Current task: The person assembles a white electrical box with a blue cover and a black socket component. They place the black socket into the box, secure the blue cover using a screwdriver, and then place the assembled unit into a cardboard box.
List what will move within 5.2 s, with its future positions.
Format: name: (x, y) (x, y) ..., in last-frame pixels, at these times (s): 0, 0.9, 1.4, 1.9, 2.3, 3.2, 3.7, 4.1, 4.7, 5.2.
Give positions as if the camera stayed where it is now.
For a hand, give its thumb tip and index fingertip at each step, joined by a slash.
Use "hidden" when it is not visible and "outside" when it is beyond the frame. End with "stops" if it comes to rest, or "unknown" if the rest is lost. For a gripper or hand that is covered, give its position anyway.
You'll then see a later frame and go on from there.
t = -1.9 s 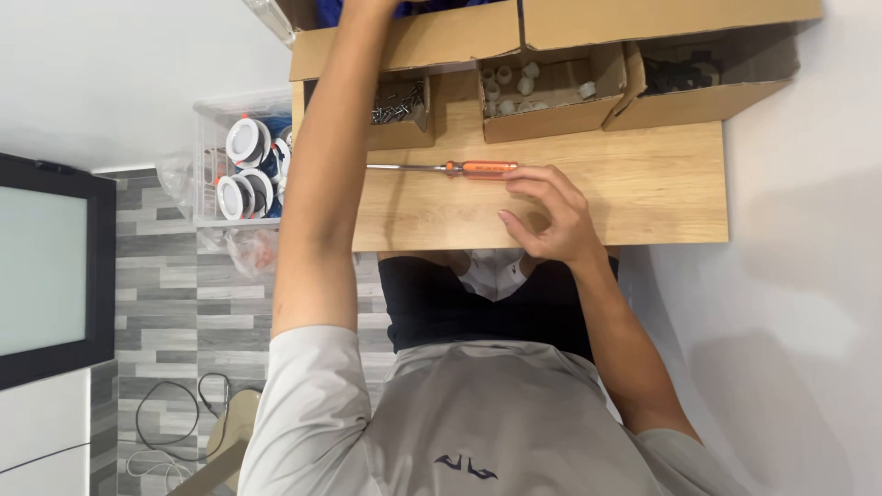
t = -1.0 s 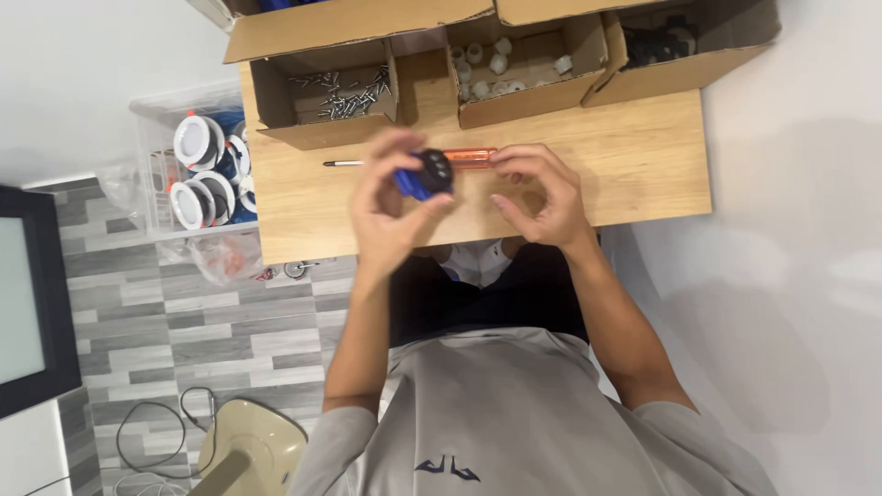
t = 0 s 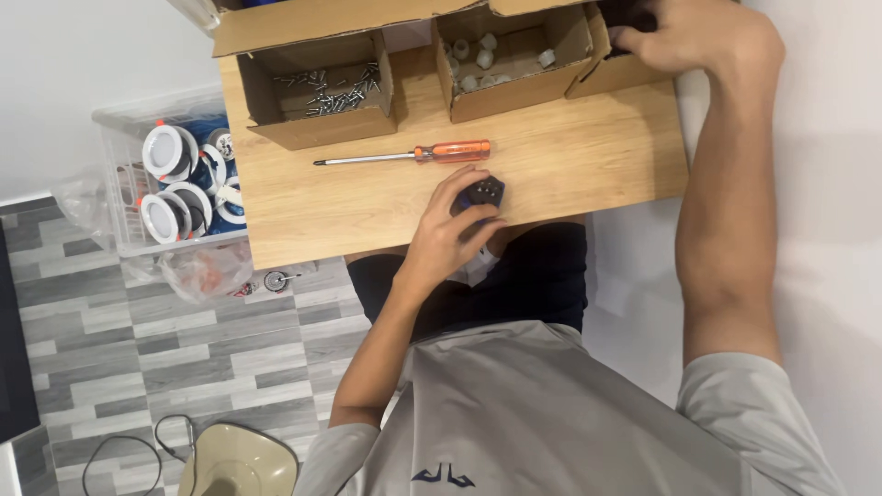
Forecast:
black square gasket: hidden hidden hidden hidden (506, 186) (484, 183) (482, 185) (482, 187) (482, 190) (482, 195)
left hand: (503, 221)/(496, 214) (506, 223)/(501, 215) (509, 221)/(500, 214) (509, 229)/(467, 225) (462, 208)/(469, 185) (467, 193)/(475, 187) (465, 195)/(474, 191) (465, 197)/(474, 191) (472, 205)/(477, 197) (466, 214)/(474, 211)

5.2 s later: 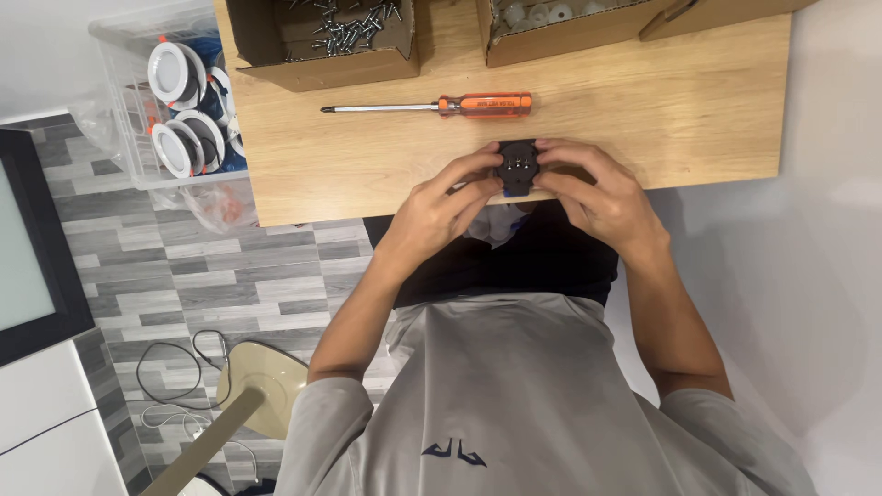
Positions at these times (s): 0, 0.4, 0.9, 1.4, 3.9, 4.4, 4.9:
black socket with blue cover: (517, 167) (517, 166) (513, 168) (512, 169) (491, 144) (476, 142) (449, 154)
black square gasket: (517, 164) (517, 167) (513, 168) (512, 169) (493, 146) (478, 143) (451, 155)
white electrical box: hidden hidden hidden hidden hidden outside (577, 151)
left hand: (495, 187)/(506, 185) (498, 191)/(504, 186) (519, 200)/(491, 179) (518, 201)/(484, 176) (516, 179)/(481, 107) (504, 182)/(464, 102) (468, 188)/(423, 109)

